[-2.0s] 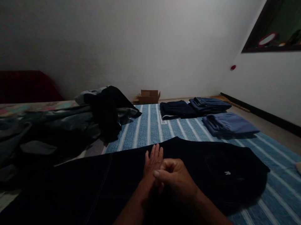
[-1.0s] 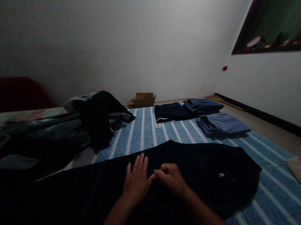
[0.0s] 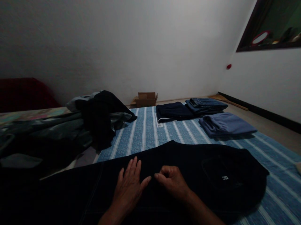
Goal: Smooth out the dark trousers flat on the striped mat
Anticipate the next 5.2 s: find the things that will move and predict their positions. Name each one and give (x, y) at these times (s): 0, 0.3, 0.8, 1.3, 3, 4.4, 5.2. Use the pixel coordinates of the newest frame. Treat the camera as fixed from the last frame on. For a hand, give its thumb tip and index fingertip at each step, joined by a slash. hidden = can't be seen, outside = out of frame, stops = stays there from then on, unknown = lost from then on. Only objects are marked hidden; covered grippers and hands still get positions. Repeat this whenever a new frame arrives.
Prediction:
left hand: (148, 177)/(140, 163) (148, 177)/(140, 162) (147, 177)/(139, 162) (147, 177)/(139, 163) (145, 181)/(143, 168) (134, 193)/(128, 176) (131, 196)/(127, 178)

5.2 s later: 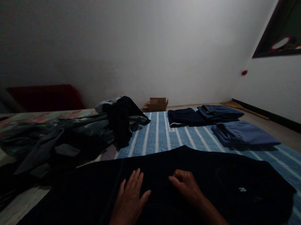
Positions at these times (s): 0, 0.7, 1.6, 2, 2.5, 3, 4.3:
left hand: (147, 191)/(143, 174) (145, 193)/(143, 177) (142, 197)/(140, 180) (143, 199)/(140, 181) (143, 204)/(140, 184) (141, 208)/(139, 187) (126, 212)/(123, 192)
right hand: (170, 177)/(176, 185) (171, 178)/(176, 186) (171, 179)/(178, 188) (171, 180)/(179, 189) (171, 183)/(180, 192) stops

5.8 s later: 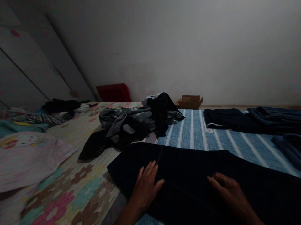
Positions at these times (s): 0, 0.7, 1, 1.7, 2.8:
dark denim trousers: (198, 189) (198, 189) (198, 189) (199, 190) (209, 188)
left hand: (162, 180)/(159, 166) (129, 160)/(124, 154) (124, 158)/(122, 159) (127, 159)/(120, 165) (158, 140)/(151, 133)
right hand: (208, 178)/(216, 190) (208, 178)/(216, 191) (208, 179)/(216, 192) (208, 180)/(217, 191) (209, 169)/(214, 180)

